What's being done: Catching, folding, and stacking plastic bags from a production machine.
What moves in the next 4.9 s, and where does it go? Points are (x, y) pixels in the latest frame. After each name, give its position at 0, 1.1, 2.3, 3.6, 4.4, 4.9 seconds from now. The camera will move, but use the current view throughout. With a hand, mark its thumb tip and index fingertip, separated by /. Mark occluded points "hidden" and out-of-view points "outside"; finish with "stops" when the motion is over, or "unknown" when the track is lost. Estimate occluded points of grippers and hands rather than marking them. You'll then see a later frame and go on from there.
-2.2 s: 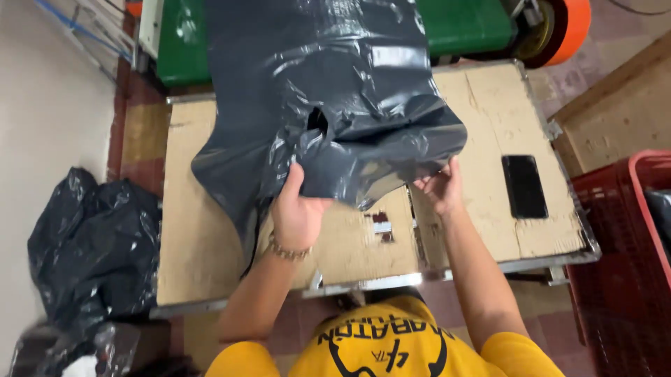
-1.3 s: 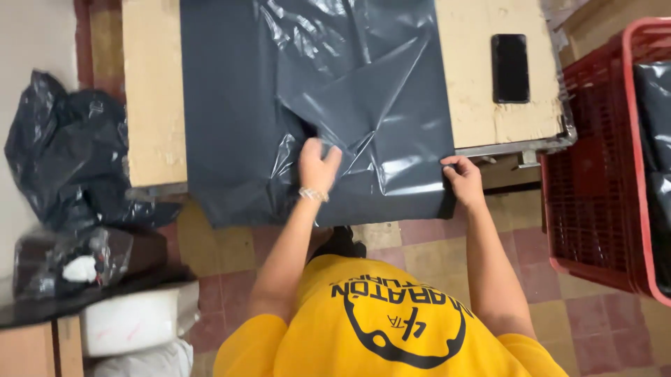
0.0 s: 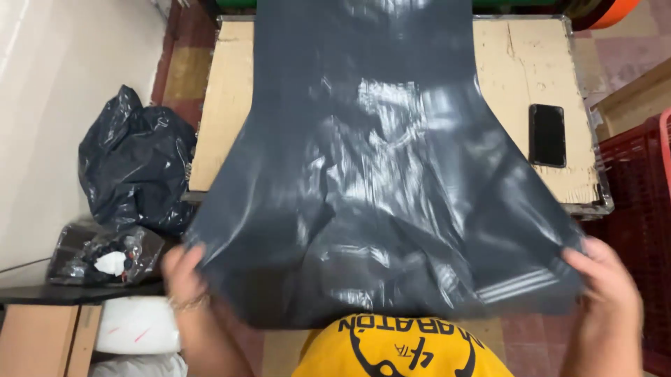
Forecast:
dark gray plastic bag: (367, 157) (361, 69) (363, 105) (360, 124) (364, 91) (363, 133)
left hand: (202, 253)/(200, 254) (251, 135)/(247, 146) (382, 91)/(378, 66) (344, 80)/(334, 55) (257, 27)/(256, 34) (260, 160)/(256, 161)
right hand: (568, 258)/(567, 252) (484, 138)/(485, 149) (447, 39)/(459, 39) (372, 73)/(379, 54) (479, 43)/(483, 41) (464, 173)/(468, 177)

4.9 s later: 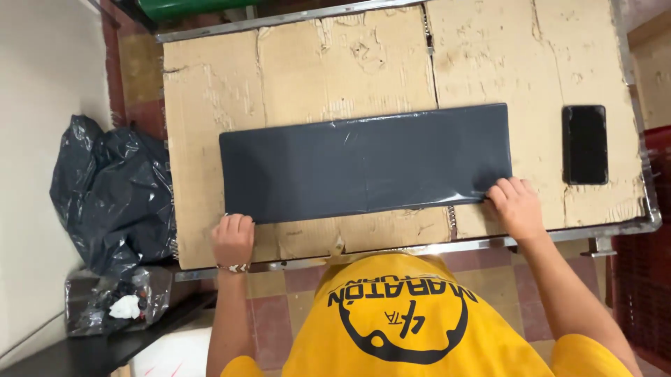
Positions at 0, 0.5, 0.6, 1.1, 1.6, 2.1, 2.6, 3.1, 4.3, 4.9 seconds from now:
dark gray plastic bag: (365, 164) (366, 165) (366, 167) (367, 169) (364, 163) (368, 182) (429, 167) (416, 172) outside outside
left hand: (252, 219)/(248, 219) (339, 209)/(326, 180) (364, 201)/(357, 171) (361, 162)/(353, 133) (289, 202)/(265, 172) (342, 237)/(342, 231) (354, 166)/(352, 167) (384, 155)/(373, 140) outside outside
right hand: (488, 195)/(492, 196) (393, 215)/(399, 180) (354, 212)/(357, 168) (367, 157)/(384, 119) (426, 142)/(456, 111) (333, 257)/(328, 231) (441, 223)/(423, 219) (450, 201)/(459, 193) unknown

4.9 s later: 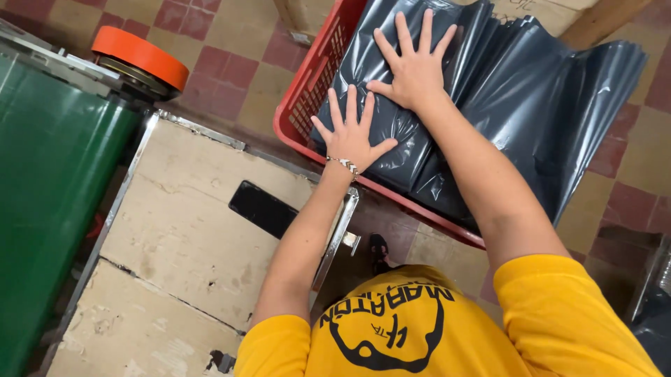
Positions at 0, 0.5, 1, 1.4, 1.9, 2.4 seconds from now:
left hand: (399, 142)/(371, 95) (399, 140)/(367, 94) (342, 91)/(327, 109) (341, 89)/(324, 115) (343, 98)/(333, 111) (332, 83)/(317, 119)
right hand: (365, 86)/(375, 31) (365, 86)/(376, 32) (367, 88)/(379, 33) (366, 86)/(377, 32) (368, 77)/(379, 26) (370, 72)/(383, 23)

